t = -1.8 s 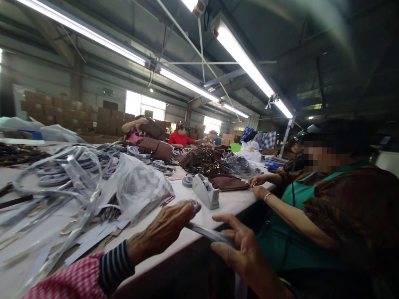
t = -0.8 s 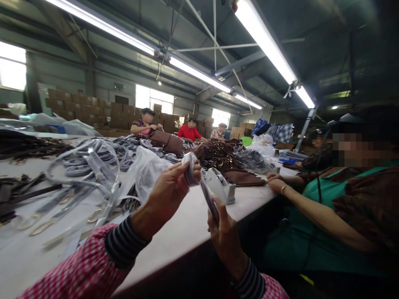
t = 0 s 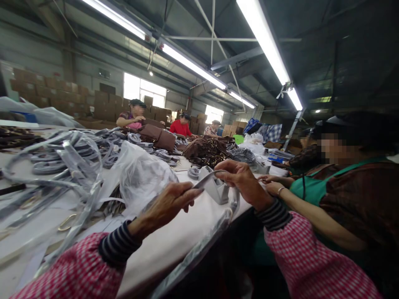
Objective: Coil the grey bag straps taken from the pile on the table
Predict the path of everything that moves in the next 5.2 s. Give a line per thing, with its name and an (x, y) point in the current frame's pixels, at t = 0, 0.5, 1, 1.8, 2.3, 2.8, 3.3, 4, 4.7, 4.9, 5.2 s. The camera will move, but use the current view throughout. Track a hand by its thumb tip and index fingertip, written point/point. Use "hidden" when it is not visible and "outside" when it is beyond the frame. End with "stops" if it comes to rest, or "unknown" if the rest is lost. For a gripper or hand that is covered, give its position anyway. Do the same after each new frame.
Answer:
grey bag strap with metal clasp: (203, 183) (179, 191) (182, 187) (188, 186) (188, 206) (190, 220) (187, 220) (187, 228) (180, 225) (179, 225) (176, 223)
left hand: (202, 191)/(194, 203) (191, 171)/(187, 187) unknown
right hand: (214, 176)/(214, 172) (191, 182)/(192, 190) (182, 195)/(172, 210) (212, 202)/(212, 216) (213, 213)/(211, 212) (209, 216)/(211, 216) (205, 222)/(192, 216) (198, 225)/(183, 221) (189, 230)/(180, 224) (195, 223)/(183, 221) (187, 221)/(182, 223)

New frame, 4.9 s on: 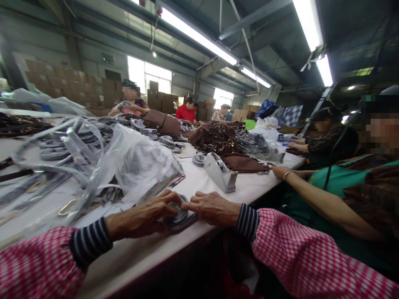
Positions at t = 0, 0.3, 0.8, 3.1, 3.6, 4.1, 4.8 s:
grey bag strap with metal clasp: (180, 214) (176, 211) (175, 209) (176, 200) (178, 197) (166, 183) (187, 202)
paper band strip: hidden hidden hidden hidden hidden (165, 204) (209, 204)
left hand: (169, 224)/(180, 223) (169, 225)/(180, 215) (167, 214)/(170, 217) (177, 209)/(177, 211) (174, 202)/(175, 206) (165, 185)/(159, 202) (184, 207)/(169, 219)
right hand: (197, 212)/(184, 210) (189, 210)/(184, 212) (187, 212)/(181, 207) (80, 227)/(87, 238) (78, 225)/(84, 231) (153, 201)/(158, 208) (193, 194)/(202, 202)

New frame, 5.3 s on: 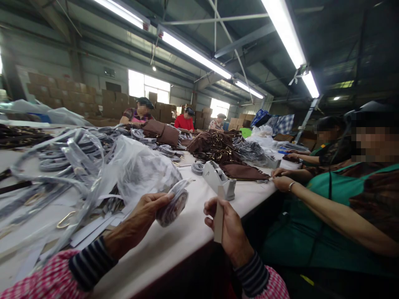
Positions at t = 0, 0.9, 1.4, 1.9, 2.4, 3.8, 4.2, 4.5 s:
grey bag strap with metal clasp: (173, 205) (171, 201) (174, 197) (179, 214) (175, 222) (177, 218) stops
paper band strip: (219, 222) (205, 203) (189, 220) (183, 227) (182, 217) (179, 215) (179, 221) (178, 222)
left hand: (176, 195)/(173, 212) (175, 189)/(179, 203) (179, 197)/(175, 210) (186, 225)/(181, 232) (177, 215)/(179, 209) (178, 225)/(177, 225) (181, 228)/(184, 216) (183, 227)/(183, 222)
right hand: (216, 197)/(210, 204) (194, 198)/(196, 203) (183, 219)/(181, 212) (190, 230)/(179, 237) (185, 221)/(182, 223) (180, 223)/(181, 219) (182, 218)/(180, 221) (180, 224)/(176, 222)

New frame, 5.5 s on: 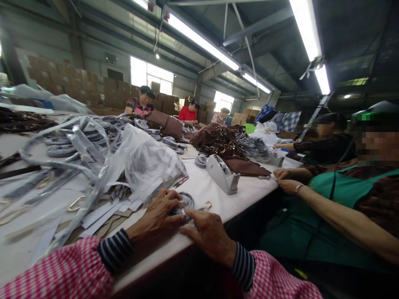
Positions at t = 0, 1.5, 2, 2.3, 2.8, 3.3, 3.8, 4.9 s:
right hand: (180, 231)/(182, 213) (180, 220)/(188, 215) (184, 218)/(187, 218) (187, 215)/(186, 217) (186, 210)/(192, 215) (186, 215)/(187, 213) (190, 225)/(183, 214) (200, 222)/(202, 200)

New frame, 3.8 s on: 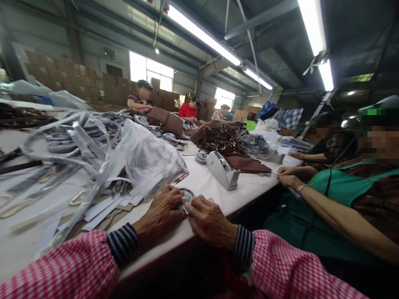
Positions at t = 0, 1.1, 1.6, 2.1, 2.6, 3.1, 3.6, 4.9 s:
grey bag strap with metal clasp: (185, 199) hidden hidden (189, 197) (181, 185) (183, 181) (179, 185) (179, 194)
paper band strip: (184, 208) hidden hidden (189, 203) (183, 185) (182, 183) (182, 187) (186, 187)
right hand: (190, 218)/(183, 208) (200, 216)/(202, 194) (234, 166)/(236, 170) (234, 163)/(234, 164) (239, 175)/(238, 177) (227, 182)/(232, 191) (183, 186)/(189, 195) (190, 192)/(189, 188)

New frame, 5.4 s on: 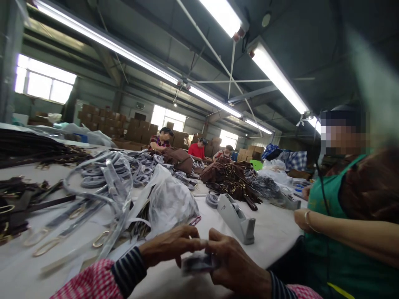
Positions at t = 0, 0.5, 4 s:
left hand: (206, 242)/(200, 250) (161, 219)/(165, 210) (275, 224)/(271, 234)

